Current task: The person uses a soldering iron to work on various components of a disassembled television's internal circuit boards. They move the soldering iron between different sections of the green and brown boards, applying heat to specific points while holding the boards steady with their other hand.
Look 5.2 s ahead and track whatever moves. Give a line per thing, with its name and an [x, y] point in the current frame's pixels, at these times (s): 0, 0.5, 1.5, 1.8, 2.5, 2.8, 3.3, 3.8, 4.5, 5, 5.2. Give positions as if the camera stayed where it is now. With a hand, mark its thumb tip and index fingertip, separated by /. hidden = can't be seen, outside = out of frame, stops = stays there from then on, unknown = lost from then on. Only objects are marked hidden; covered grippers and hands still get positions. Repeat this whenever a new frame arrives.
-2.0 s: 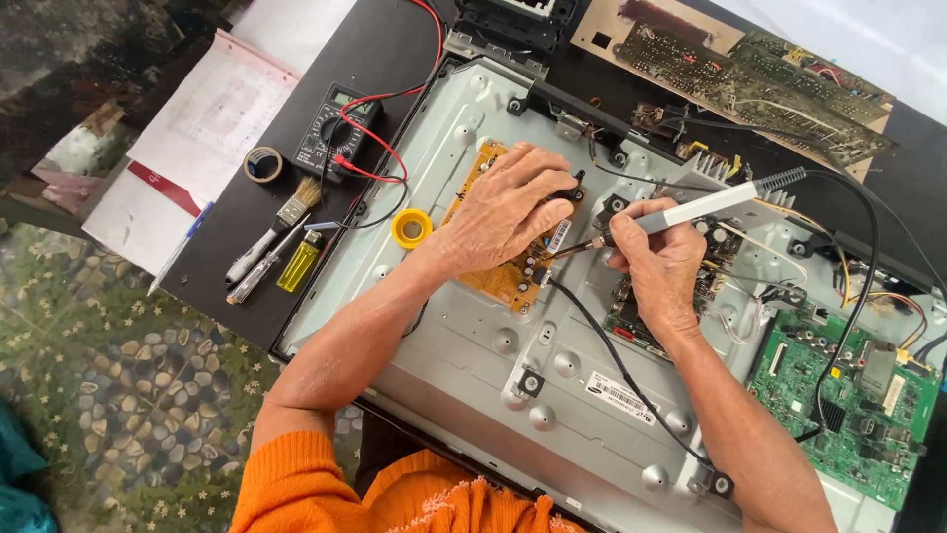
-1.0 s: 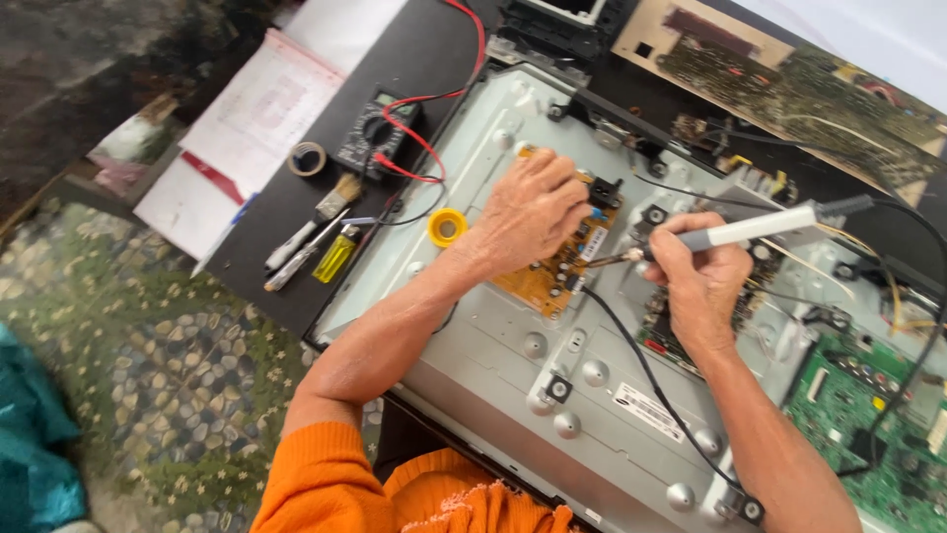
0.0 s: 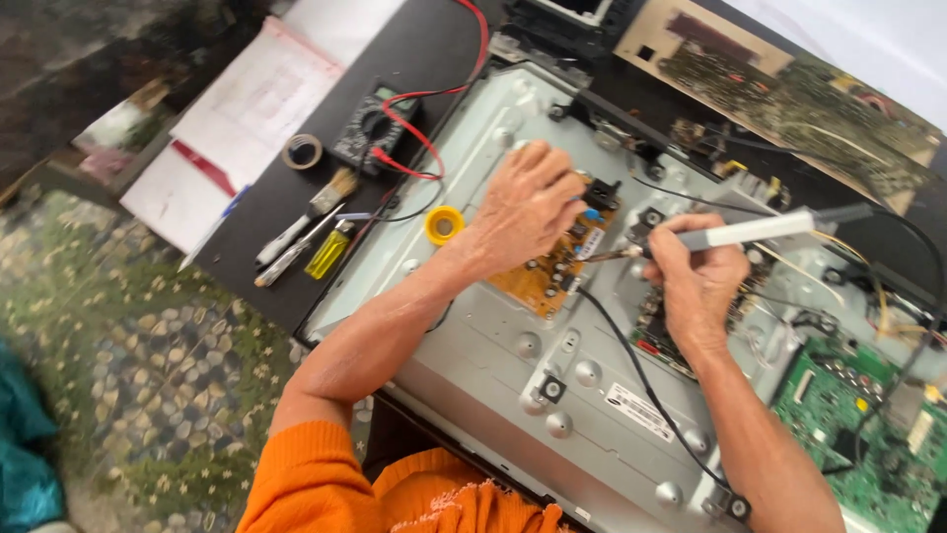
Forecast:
white and grey soldering iron: [721, 235] [718, 237] [722, 237] [722, 237] [714, 237] [724, 246] [729, 243] [739, 252] [926, 386] outside outside
right hand: [653, 231]/[660, 234] [653, 228]/[658, 230] [658, 225]/[660, 228] [658, 226]/[663, 230] [651, 227]/[656, 231] [659, 228]/[663, 230] [664, 228]/[672, 227] [671, 237]/[678, 229] [827, 325]/[871, 310] outside outside

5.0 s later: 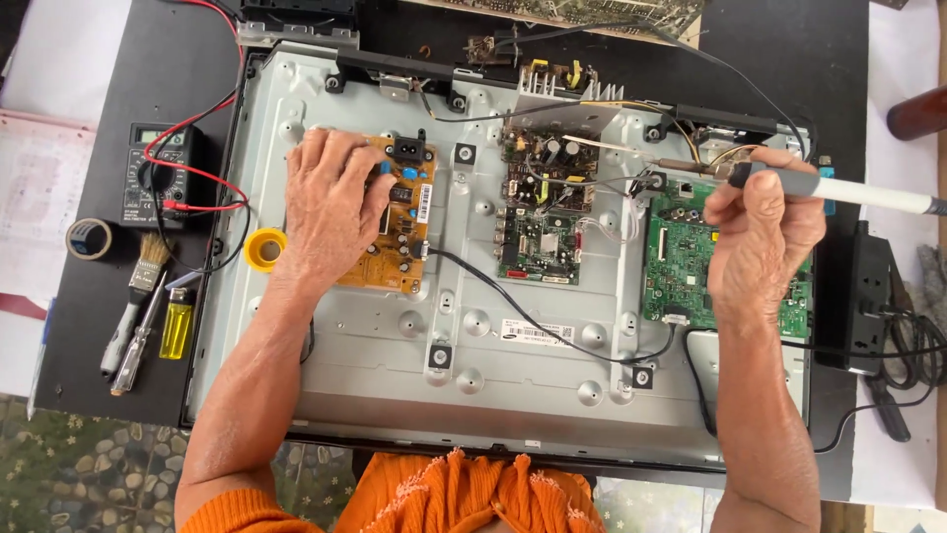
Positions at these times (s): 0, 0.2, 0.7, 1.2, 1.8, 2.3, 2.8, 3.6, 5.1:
white and grey soldering iron: [832, 190] [833, 194] [801, 186] [748, 227] [671, 224] [665, 226] [685, 221] [700, 222] [709, 230]
left hand: [390, 169]/[379, 162] [394, 170]/[381, 159] [511, 219]/[496, 181] [522, 266]/[519, 206] [522, 266]/[515, 206] [522, 267]/[514, 201] stops
right hand: [767, 174]/[757, 160] [772, 181]/[764, 170] [726, 167]/[738, 150] [657, 214]/[684, 200] [596, 226]/[616, 204] [594, 223]/[614, 204] [610, 220]/[630, 199] [627, 210]/[648, 202] [635, 219]/[654, 214]

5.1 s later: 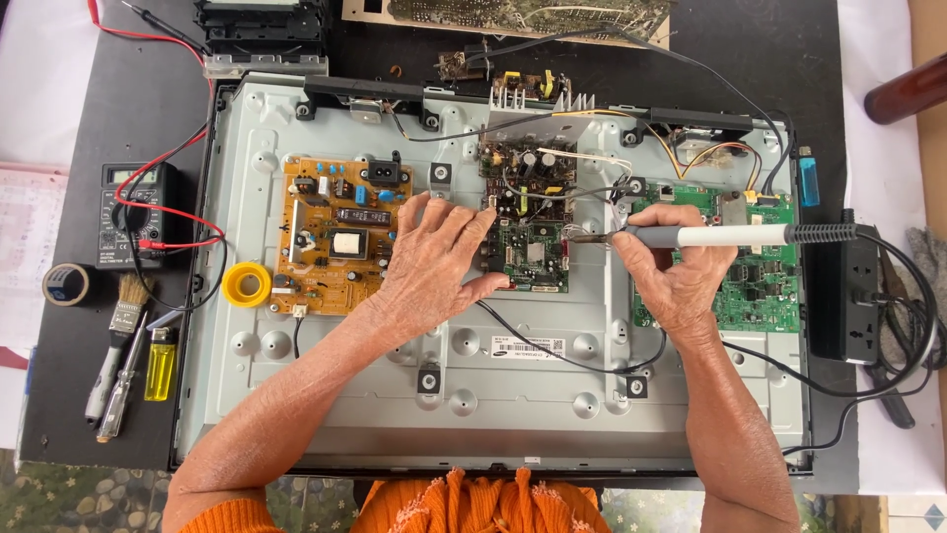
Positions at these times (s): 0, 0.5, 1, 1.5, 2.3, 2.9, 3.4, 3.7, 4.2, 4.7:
white and grey soldering iron: [691, 235] [689, 239] [669, 241] [678, 241] [675, 242] [669, 237] [671, 235] [678, 236] [676, 238] [659, 243]
right hand: [616, 228]/[635, 222] [620, 219]/[643, 213] [600, 222]/[622, 214] [611, 219]/[631, 212] [610, 218]/[630, 208] [609, 213]/[629, 205] [609, 212]/[629, 204] [614, 213]/[634, 205] [604, 223]/[622, 214] [589, 234]/[605, 220]

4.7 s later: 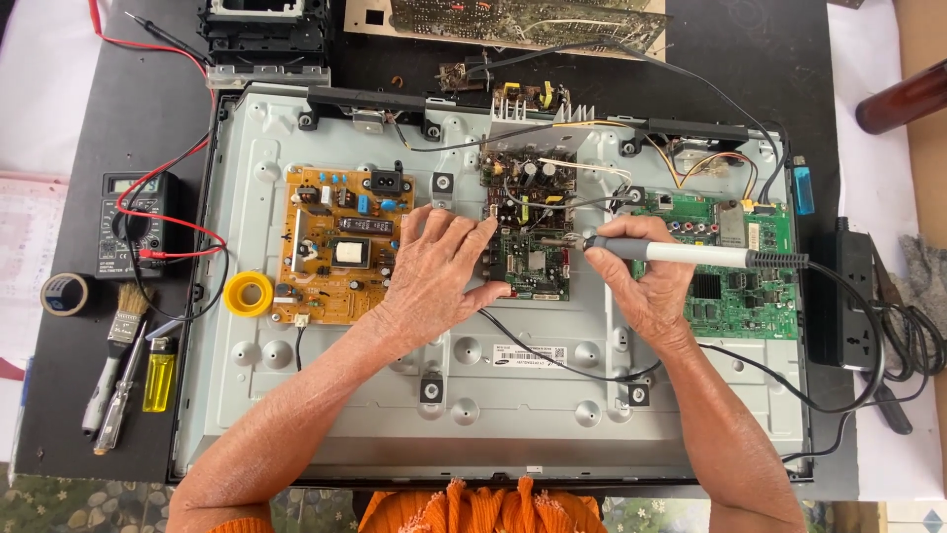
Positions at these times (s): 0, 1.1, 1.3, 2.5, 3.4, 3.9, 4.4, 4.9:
white and grey soldering iron: [660, 252] [669, 257] [653, 260] [632, 260] [640, 264] [884, 296] [847, 275] [831, 269]
right hand: [591, 243]/[606, 229] [596, 250]/[609, 239] [581, 256]/[594, 241] [567, 261]/[577, 243] [573, 265]/[585, 248] [786, 268]/[796, 254] [776, 248]/[779, 247] [762, 235]/[768, 246]

